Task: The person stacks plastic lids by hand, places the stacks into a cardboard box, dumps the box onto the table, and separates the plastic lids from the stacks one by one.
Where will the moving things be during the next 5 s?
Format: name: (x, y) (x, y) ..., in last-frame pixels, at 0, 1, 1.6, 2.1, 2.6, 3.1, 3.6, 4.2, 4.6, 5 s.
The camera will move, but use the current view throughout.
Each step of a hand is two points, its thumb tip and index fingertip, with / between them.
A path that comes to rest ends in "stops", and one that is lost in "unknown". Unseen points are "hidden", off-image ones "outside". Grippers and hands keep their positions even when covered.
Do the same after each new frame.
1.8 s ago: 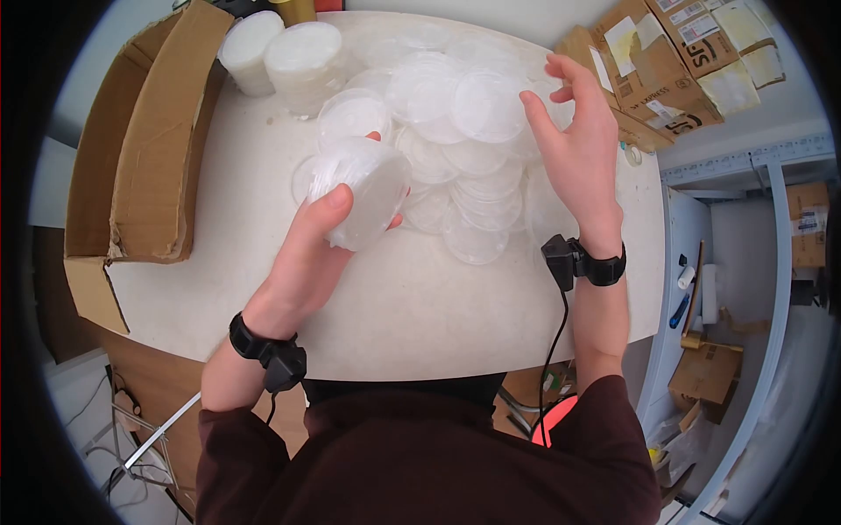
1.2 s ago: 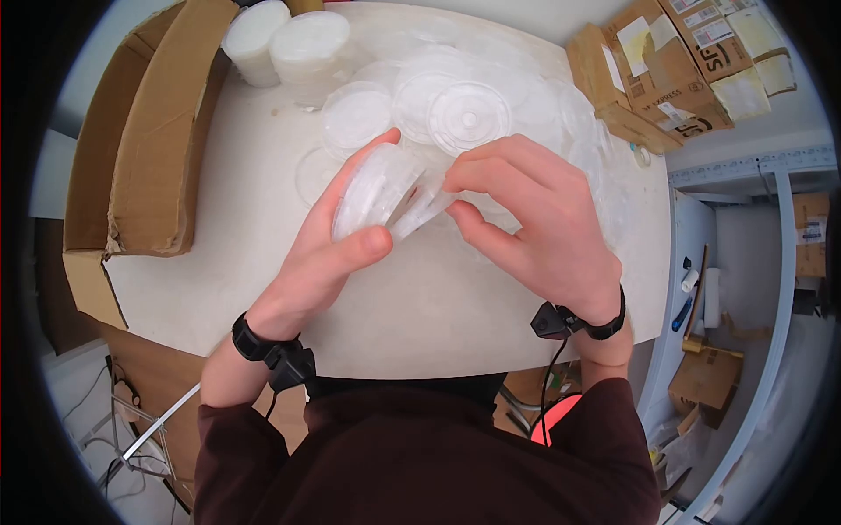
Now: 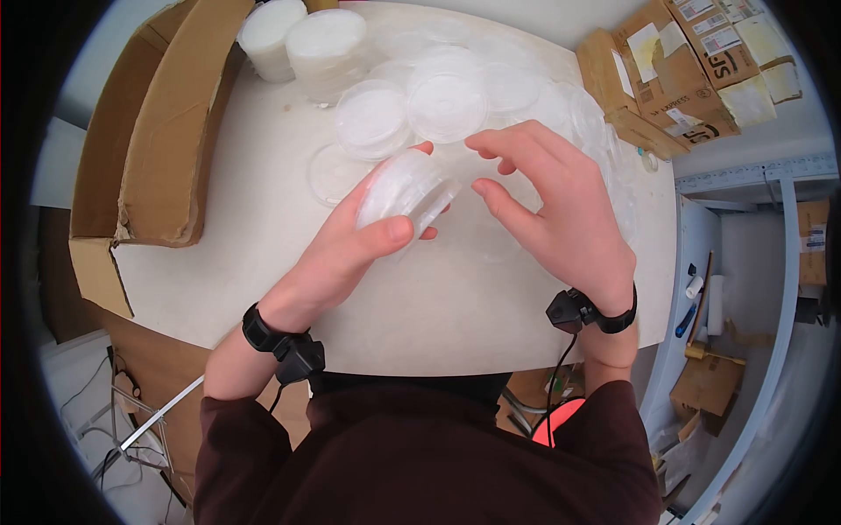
short stack of clear plastic lids: (401, 194) (369, 168) (393, 194) (338, 154) (374, 186) (310, 148) (380, 195) (340, 159) (310, 143) (266, 131)
clear plastic lid: (436, 205) (426, 296) (426, 296) (426, 296) (426, 296) (426, 296) (426, 296) hidden hidden hidden
clear plastic lid: hidden hidden (436, 209) (423, 229) hidden hidden hidden hidden hidden hidden
clear plastic lid: hidden hidden hidden hidden (416, 200) (417, 246) hidden hidden hidden hidden
clear plastic lid: hidden hidden hidden hidden hidden hidden hidden (328, 355) (330, 336) (354, 326)
left hand: (407, 211)/(424, 150) (352, 171)/(376, 115) (412, 242)/(409, 129) (321, 138)/(366, 107) (381, 233)/(394, 120) (262, 121)/(334, 92) (374, 234)/(404, 125) (316, 137)/(366, 106) (271, 115)/(336, 90) (218, 110)/(289, 76)
right hand: (491, 186)/(483, 152) (469, 170)/(469, 126) (460, 208)/(460, 191) (473, 234)/(447, 212) (456, 201)/(445, 165) (455, 228)/(444, 199) (453, 208)/(436, 157) (429, 270)/(413, 251) (377, 365)/(362, 350) (391, 346)/(385, 340)

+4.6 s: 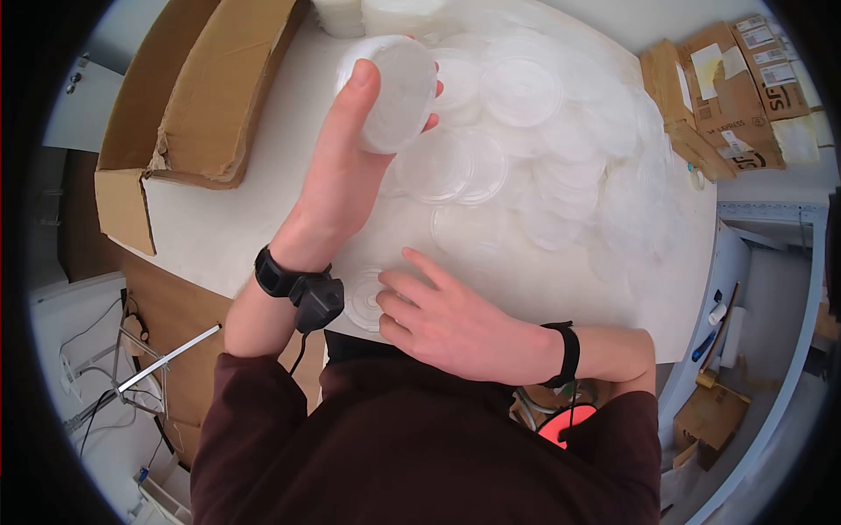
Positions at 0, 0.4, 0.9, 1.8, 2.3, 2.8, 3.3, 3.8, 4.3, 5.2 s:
short stack of clear plastic lids: (388, 92) (342, 71) (363, 79) (464, 161) (439, 129) (385, 94) (468, 157) (458, 148) (453, 131) (467, 147)
clear plastic lid: (369, 299) (402, 291) (463, 230) (470, 227) stops
clear plastic lid: hidden hidden hidden hidden (484, 185) (545, 67) (547, 66) (547, 66) (547, 66) hidden
clear plastic lid: hidden hidden hidden hidden hidden hidden hidden (498, 166) (493, 188) (588, 85)
left hand: (358, 51)/(418, 46) (298, 37)/(371, 23) (335, 45)/(389, 33) (473, 221)/(472, 77) (431, 146)/(454, 68) (330, 51)/(400, 37) (476, 199)/(486, 92) (484, 213)/(481, 85) (457, 144)/(471, 83) (484, 179)/(489, 99)
right hand: (411, 337)/(398, 319) (434, 318)/(430, 310) (507, 253)/(511, 243) (517, 174)/(521, 129) (531, 179)/(537, 162) (572, 88)/(595, 79) (519, 154)/(529, 125) (522, 162)/(537, 148) (523, 191)/(538, 181) (528, 164)/(532, 137)

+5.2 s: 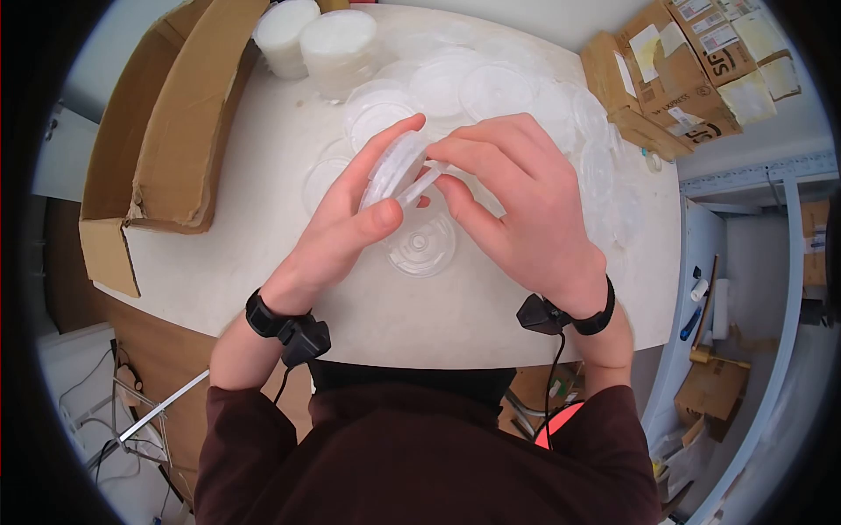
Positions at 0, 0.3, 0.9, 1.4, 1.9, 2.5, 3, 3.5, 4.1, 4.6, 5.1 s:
short stack of clear plastic lids: (393, 171) (384, 162) (359, 151) (403, 186) (399, 182) (370, 162) (421, 205) (433, 201) (419, 204) hidden hidden
clear plastic lid: (420, 185) (425, 184) (484, 99) (455, 136) stops
clear plastic lid: hidden hidden hidden hidden (429, 190) (513, 86) (524, 93) (524, 93) (524, 93) hidden hidden
clear plastic lid: hidden hidden hidden hidden hidden hidden hidden hidden (428, 210) (551, 84) (589, 104)
clear plastic lid: hidden hidden hidden hidden hidden hidden hidden hidden (408, 191) (322, 118) (371, 139)
left hand: (395, 197)/(417, 122) (380, 179)/(410, 116) (323, 122)/(381, 99) (421, 223)/(422, 124) (401, 200)/(431, 137) (337, 128)/(388, 109) (424, 235)/(437, 146) (412, 196)/(425, 192) (392, 181)/(396, 189) (294, 104)/(311, 92) (333, 127)/(333, 104)
right hand: (453, 177)/(447, 151) (456, 177)/(454, 161) (525, 110)/(534, 81) (465, 178)/(456, 138) (460, 193)/(461, 176) (542, 92)/(564, 63) (460, 190)/(456, 173) (473, 195)/(475, 192) (480, 214)/(477, 211) (593, 82)/(594, 72) (622, 95)/(621, 77)

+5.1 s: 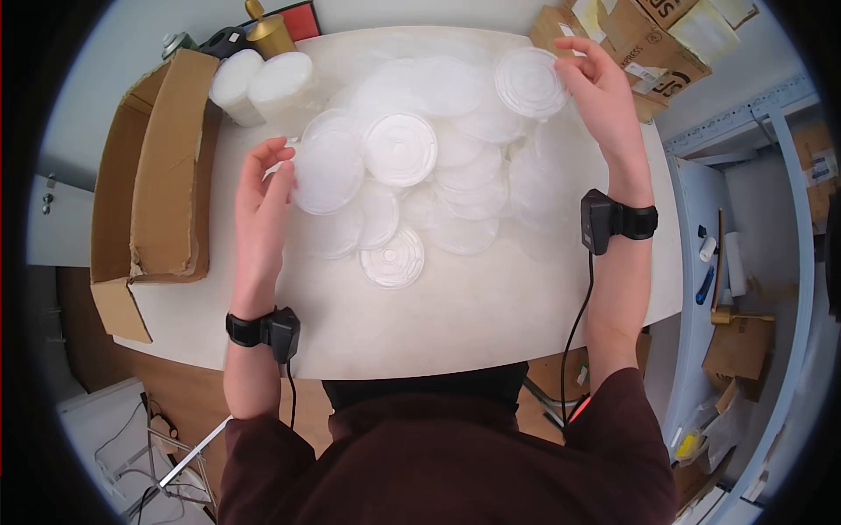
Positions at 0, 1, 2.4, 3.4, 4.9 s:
tall stack of clear plastic lids: (284, 89) (267, 87) (272, 149) (266, 155) (501, 305)
left hand: (288, 166)/(286, 143) (278, 67)/(292, 23) (254, 191)/(274, 110) (252, 201)/(280, 112) (285, 147)/(291, 129)
right hand: (562, 63)/(559, 46) (545, 72)/(545, 36) (522, 144)/(516, 97) (509, 174)/(504, 123) (550, 313)/(517, 275)

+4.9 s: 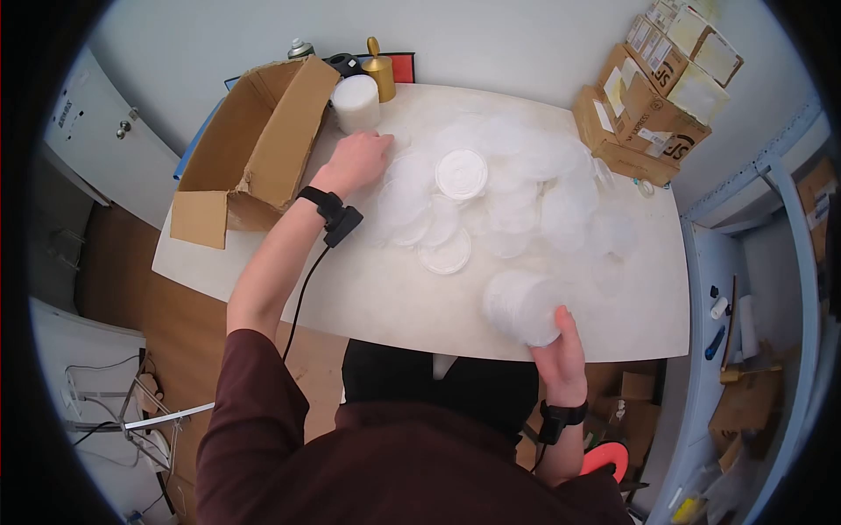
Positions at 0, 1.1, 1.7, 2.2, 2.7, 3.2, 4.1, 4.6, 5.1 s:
tall stack of clear plastic lids: (523, 307) (475, 312) (496, 301) (498, 304) (498, 304) (498, 304) (499, 301) (456, 295) (436, 289)
clear plastic lid: (444, 249) (444, 249) (444, 249) (444, 249) (442, 212) (435, 195) hidden hidden hidden
clear plastic lid: (461, 173) (461, 173) (461, 173) (461, 173) (441, 153) (422, 135) stops
pile of loose clear plastic lids: (499, 186) (499, 186) (499, 186) (499, 186) (511, 181) (490, 164) (472, 172) stops
clear plastic lid: hidden hidden hidden hidden hidden hidden hidden (470, 292) (443, 284)
left hand: (379, 156)/(385, 145) (451, 269)/(464, 246) (486, 277)/(488, 259) (443, 264)/(450, 200) (431, 237)/(437, 181) (414, 224)/(416, 169) (480, 341)/(465, 275) (441, 306)/(429, 255) (417, 301)/(413, 254)
right hand: (562, 306)/(539, 283) (507, 312)/(512, 277) (515, 317)/(523, 277) (598, 256)/(633, 221) (566, 222)/(594, 195) (564, 201)/(588, 181) (511, 317)/(523, 279) (464, 316)/(490, 263) (438, 324)/(453, 269)

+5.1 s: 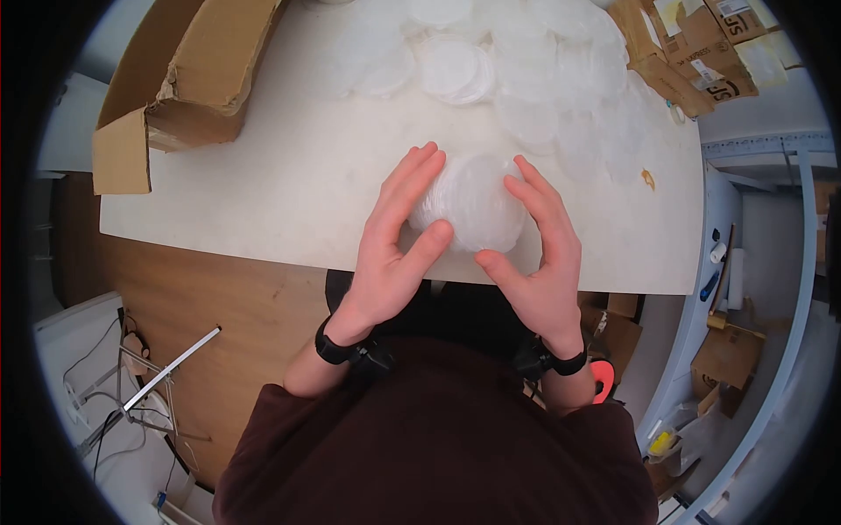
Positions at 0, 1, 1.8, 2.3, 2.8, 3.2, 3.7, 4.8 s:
clear plastic lid: (484, 201) (479, 127) hidden hidden hidden hidden hidden hidden
clear plastic lid: hidden hidden (482, 199) (483, 202) (537, 112) (474, 33) (431, 36) (431, 36)
clear plastic lid: hidden hidden hidden hidden hidden hidden (464, 194) (463, 26)
left hand: (447, 226)/(438, 155) (446, 229)/(436, 165) (469, 256)/(442, 159) (470, 257)/(441, 162) unknown
right hand: (472, 256)/(502, 181) (498, 133)/(497, 99) (496, 244)/(494, 178) (495, 255)/(494, 217) (592, 102)/(584, 97) (529, 43)/(535, 23) (500, 252)/(505, 235) (498, 233)/(491, 199)

